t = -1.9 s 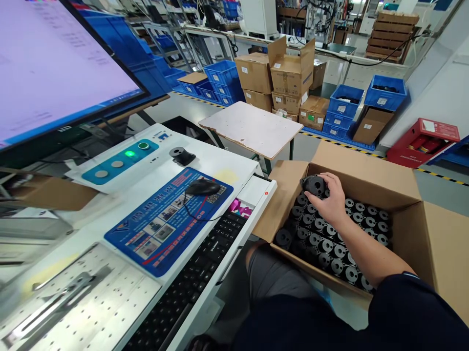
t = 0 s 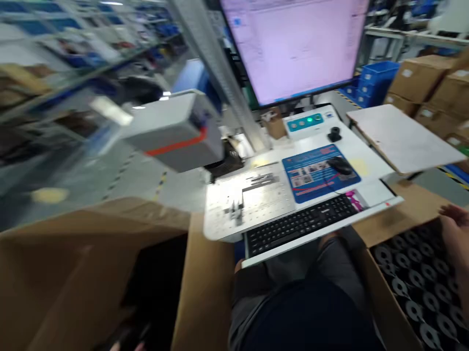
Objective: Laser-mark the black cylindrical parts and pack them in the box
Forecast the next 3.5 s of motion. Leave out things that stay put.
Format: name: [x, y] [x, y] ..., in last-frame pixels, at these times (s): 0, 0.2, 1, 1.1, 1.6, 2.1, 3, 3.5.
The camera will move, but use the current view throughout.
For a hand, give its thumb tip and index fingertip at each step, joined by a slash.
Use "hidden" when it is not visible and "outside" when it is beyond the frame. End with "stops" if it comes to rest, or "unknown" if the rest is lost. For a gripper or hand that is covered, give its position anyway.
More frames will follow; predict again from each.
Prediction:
black cylindrical part: hidden [174, 288] [245, 204] [244, 200] [243, 197] [247, 198] [241, 198] [241, 198]
black cylindrical part: hidden [136, 313] [141, 336] [147, 334] [150, 329] [152, 327] [154, 324] [160, 320]

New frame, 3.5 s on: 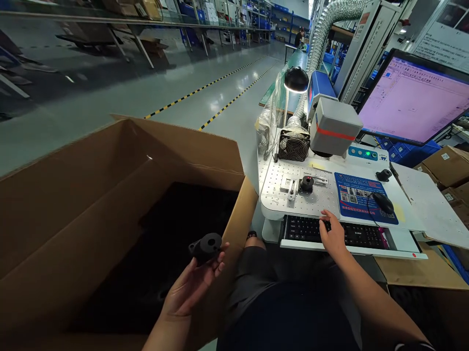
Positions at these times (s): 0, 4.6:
black cylindrical part: [207, 247] [323, 214]
left hand: [198, 255]/[215, 241] [218, 230]/[209, 231]

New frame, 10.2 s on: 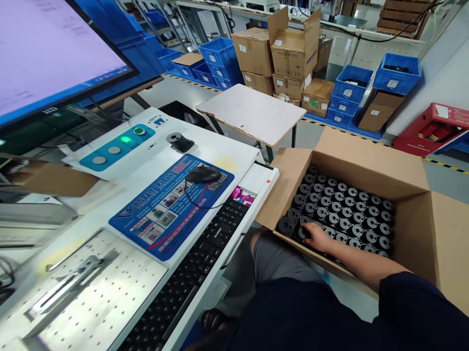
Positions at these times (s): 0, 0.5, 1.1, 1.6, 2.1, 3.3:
right hand: [305, 243]/[299, 227] [303, 239]/[300, 227] outside outside outside/[36, 344] outside

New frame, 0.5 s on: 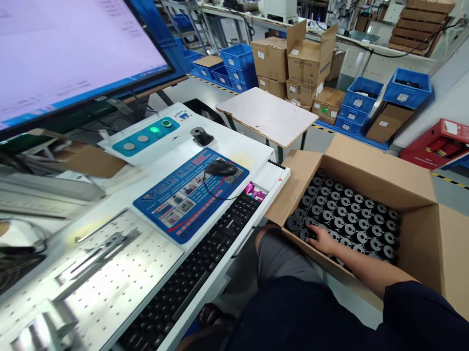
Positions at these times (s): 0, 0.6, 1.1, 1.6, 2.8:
black cylindrical part: hidden outside outside [47, 333] outside
right hand: [309, 239]/[307, 227] outside outside [43, 345]/[71, 302] [100, 347]/[90, 327]

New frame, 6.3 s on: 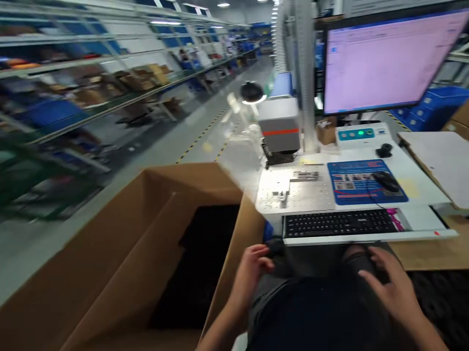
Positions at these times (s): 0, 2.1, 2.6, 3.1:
black cylindrical part: [274, 248] [289, 182] stops
right hand: [367, 273]/[372, 251] [289, 188]/[300, 172] [293, 189]/[303, 174] [313, 232]/[311, 215]

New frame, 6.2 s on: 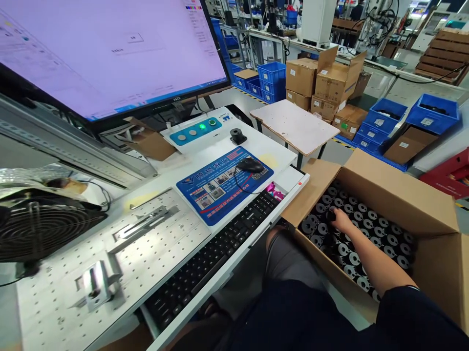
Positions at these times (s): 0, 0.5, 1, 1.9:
black cylindrical part: hidden outside outside [114, 265]
right hand: [333, 217]/[331, 212] [259, 260]/[262, 236] outside [115, 275]/[107, 252]

